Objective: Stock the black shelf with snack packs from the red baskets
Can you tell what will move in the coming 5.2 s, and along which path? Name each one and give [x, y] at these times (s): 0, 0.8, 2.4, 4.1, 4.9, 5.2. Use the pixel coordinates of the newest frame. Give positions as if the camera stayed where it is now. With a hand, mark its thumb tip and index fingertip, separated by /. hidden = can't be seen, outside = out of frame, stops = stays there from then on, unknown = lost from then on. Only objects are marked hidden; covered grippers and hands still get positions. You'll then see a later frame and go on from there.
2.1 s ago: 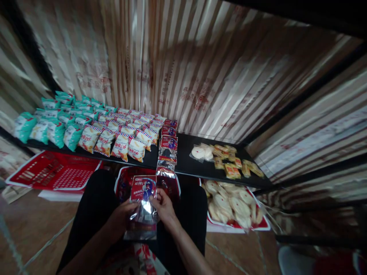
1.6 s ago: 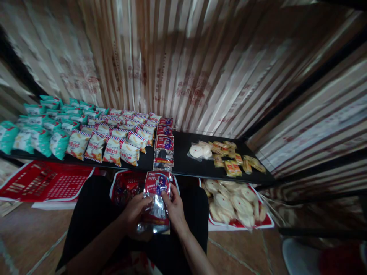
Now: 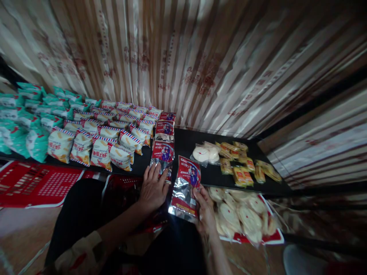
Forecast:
red and silver foil snack pack: [186, 189] [164, 146] stops
red and silver foil snack pack: hidden hidden hidden [142, 201] [130, 210] [136, 199]
left hand: [168, 184]/[168, 170] [166, 185]/[167, 173] [147, 224]/[153, 221] unknown
right hand: [194, 189]/[194, 185] [170, 147]/[177, 139] [153, 209]/[149, 208] [149, 195]/[150, 197] [139, 207]/[134, 202] [146, 210]/[145, 199]

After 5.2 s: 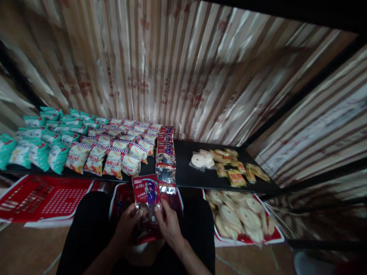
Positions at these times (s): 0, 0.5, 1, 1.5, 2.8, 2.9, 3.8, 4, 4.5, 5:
red and silver foil snack pack: [147, 200] [168, 183] [193, 164] [172, 153] [167, 160] [167, 161] [168, 165] stops
left hand: [145, 209]/[144, 206] [159, 193]/[159, 193] [171, 173]/[171, 163] [174, 181]/[172, 171] [161, 186]/[163, 179] [160, 188]/[162, 179] [166, 177]/[168, 175] [163, 175]/[166, 174] [162, 174]/[165, 174] [164, 178]/[167, 177]
right hand: [157, 207]/[155, 199] [177, 196]/[178, 187] [199, 174]/[200, 170] [178, 157]/[179, 155] [179, 156]/[180, 153] [182, 167]/[183, 164] [174, 188]/[176, 190] [175, 186]/[177, 188] [174, 177]/[176, 179] [175, 178]/[176, 178]

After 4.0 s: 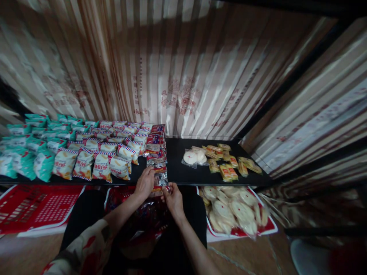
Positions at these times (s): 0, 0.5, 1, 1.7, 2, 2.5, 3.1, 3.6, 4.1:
red and silver foil snack pack: [158, 164] [157, 165] [157, 166] [157, 163] [153, 157] [154, 158] [155, 155] [155, 157] [155, 163]
left hand: [153, 175]/[156, 174] [152, 175]/[155, 174] [153, 179]/[157, 177] [154, 182]/[157, 177] [156, 183]/[159, 173] [157, 182]/[160, 174] [155, 182]/[157, 173] [155, 182]/[157, 173] [141, 196]/[146, 193]
right hand: [163, 185]/[167, 187] [163, 177]/[165, 178] [164, 177]/[166, 178] [173, 173]/[171, 168] [155, 162]/[152, 156] [158, 153]/[154, 152] [154, 152]/[152, 150] [155, 155]/[153, 149] [150, 175]/[146, 171]

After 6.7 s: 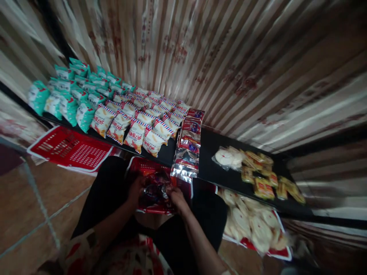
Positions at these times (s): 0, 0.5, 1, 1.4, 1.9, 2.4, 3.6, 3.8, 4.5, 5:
red and silver foil snack pack: [157, 191] [159, 185] [169, 186] [183, 180] [203, 144] [205, 129] [193, 128] [192, 128] [193, 128] [196, 125]
right hand: [166, 190]/[163, 194] [166, 200]/[166, 200] [186, 194]/[177, 191] [198, 187]/[191, 188] [217, 146]/[213, 149] [215, 128]/[214, 131] [202, 125]/[199, 128] [202, 126]/[200, 129] [204, 126]/[202, 128] [207, 123]/[204, 125]

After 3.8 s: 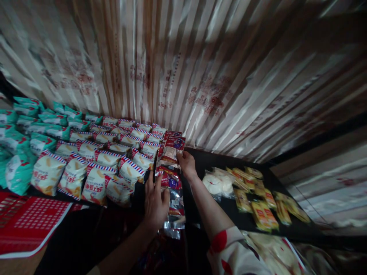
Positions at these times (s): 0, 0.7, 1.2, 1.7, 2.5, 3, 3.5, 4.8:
left hand: [165, 189]/[163, 175] [161, 173]/[166, 169] [163, 178]/[170, 181] [160, 179]/[166, 176] [161, 178]/[165, 175] [161, 181]/[166, 178] [160, 186]/[165, 183] [118, 236]/[121, 237]
right hand: [178, 153]/[177, 155] [180, 152]/[179, 154] [182, 150]/[180, 152] [178, 155]/[180, 149] [178, 156]/[175, 153] [169, 158]/[171, 151] [174, 164]/[172, 159] [133, 255]/[131, 253]

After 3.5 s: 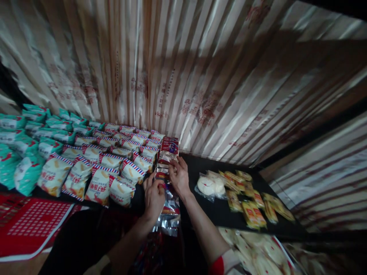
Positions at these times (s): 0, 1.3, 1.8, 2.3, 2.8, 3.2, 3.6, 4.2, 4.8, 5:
red and silver foil snack pack: hidden [129, 248] [129, 252] [122, 258] outside outside outside [168, 215] [167, 183] [165, 182]
left hand: [158, 187]/[163, 184] [117, 239]/[119, 240] [121, 228]/[124, 234] unknown
right hand: [171, 166]/[169, 162] [132, 257]/[130, 256] [135, 245]/[133, 235] [130, 265]/[127, 236] outside/[121, 265] outside outside [177, 215]/[178, 199] [174, 188]/[172, 180] [172, 186]/[173, 177]

